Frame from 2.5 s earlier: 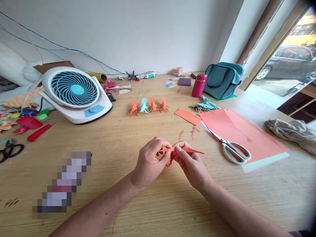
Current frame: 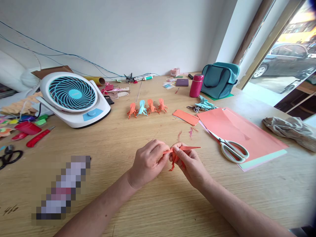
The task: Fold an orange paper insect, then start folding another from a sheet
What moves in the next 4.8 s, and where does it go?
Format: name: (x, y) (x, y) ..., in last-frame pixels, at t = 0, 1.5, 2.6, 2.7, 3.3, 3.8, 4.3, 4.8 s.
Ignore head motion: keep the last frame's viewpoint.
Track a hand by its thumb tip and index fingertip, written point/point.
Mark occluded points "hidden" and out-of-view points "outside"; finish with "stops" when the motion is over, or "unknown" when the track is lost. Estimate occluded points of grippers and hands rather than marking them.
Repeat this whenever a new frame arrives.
orange paper insect: (174, 153) (173, 153) (166, 143) (166, 144) (174, 143) (173, 144) (170, 147) (163, 144)
left hand: (165, 151)/(170, 153) (165, 149)/(169, 149) (165, 141)/(164, 142) (166, 141)/(164, 143) (176, 154)/(172, 149) (170, 153)/(169, 155) (172, 153)/(170, 146) (168, 146)/(166, 148)
right hand: (174, 147)/(173, 153) (174, 148)/(173, 148) (174, 147)/(173, 144) (172, 150)/(172, 147) (173, 147)/(177, 151) (172, 148)/(176, 153) (168, 151)/(173, 154) (168, 152)/(167, 148)

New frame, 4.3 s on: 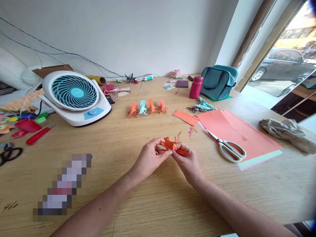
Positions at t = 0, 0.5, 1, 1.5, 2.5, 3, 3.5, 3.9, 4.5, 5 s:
orange paper insect: (170, 145) (164, 142) (159, 144) (161, 147) stops
left hand: (172, 151)/(170, 145) (169, 144)/(166, 146) (170, 149)/(169, 151) (171, 153)/(166, 158) (175, 153)/(168, 159) (175, 153)/(169, 158) stops
right hand: (169, 149)/(173, 152) (168, 150)/(167, 146) (174, 149)/(174, 143) (175, 153)/(173, 155) (173, 155)/(173, 157) (173, 155)/(173, 157) (173, 153)/(175, 156) (173, 153)/(174, 156) (173, 152)/(174, 155) (172, 153)/(173, 153)

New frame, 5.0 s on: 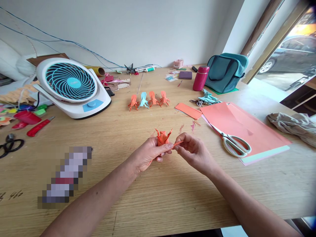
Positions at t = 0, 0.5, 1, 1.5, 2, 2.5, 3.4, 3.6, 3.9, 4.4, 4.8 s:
orange paper insect: (163, 140) (163, 140) (163, 140) (166, 144) (167, 142) (164, 144) (162, 146) (163, 149) (166, 147) stops
left hand: (179, 145)/(171, 150) (179, 146)/(170, 150) (176, 145)/(172, 148) (169, 134)/(171, 139) (175, 145)/(172, 138) (175, 144)/(173, 145) (175, 145)/(176, 146) (176, 147)/(178, 148) (177, 149)/(179, 149) (177, 148)/(177, 149) (178, 146)/(177, 148)
right hand: (174, 146)/(176, 147) (173, 145)/(175, 147) (176, 144)/(176, 141) (178, 142)/(180, 143) (182, 137)/(183, 138) (180, 146)/(178, 146) (179, 146)/(177, 147) (179, 144)/(179, 144) (180, 146)/(181, 148) (181, 145)/(182, 150) (180, 144)/(180, 147)

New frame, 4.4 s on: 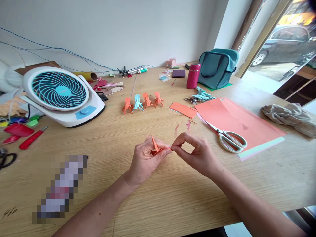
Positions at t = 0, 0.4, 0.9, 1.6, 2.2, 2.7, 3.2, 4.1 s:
right hand: (174, 147)/(176, 152) (174, 146)/(174, 149) (173, 147)/(173, 148) (171, 147)/(173, 147) (172, 147)/(173, 145) (172, 146)/(173, 145) (172, 146)/(174, 151) (172, 147)/(173, 151)

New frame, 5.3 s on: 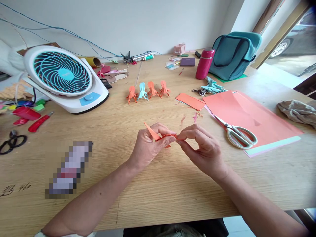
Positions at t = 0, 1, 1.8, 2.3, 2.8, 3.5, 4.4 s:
right hand: (180, 140)/(177, 141) (179, 137)/(183, 138) (179, 137)/(182, 139) (180, 137)/(182, 134) (178, 137)/(180, 137) (179, 135)/(180, 137) (182, 139)/(178, 141)

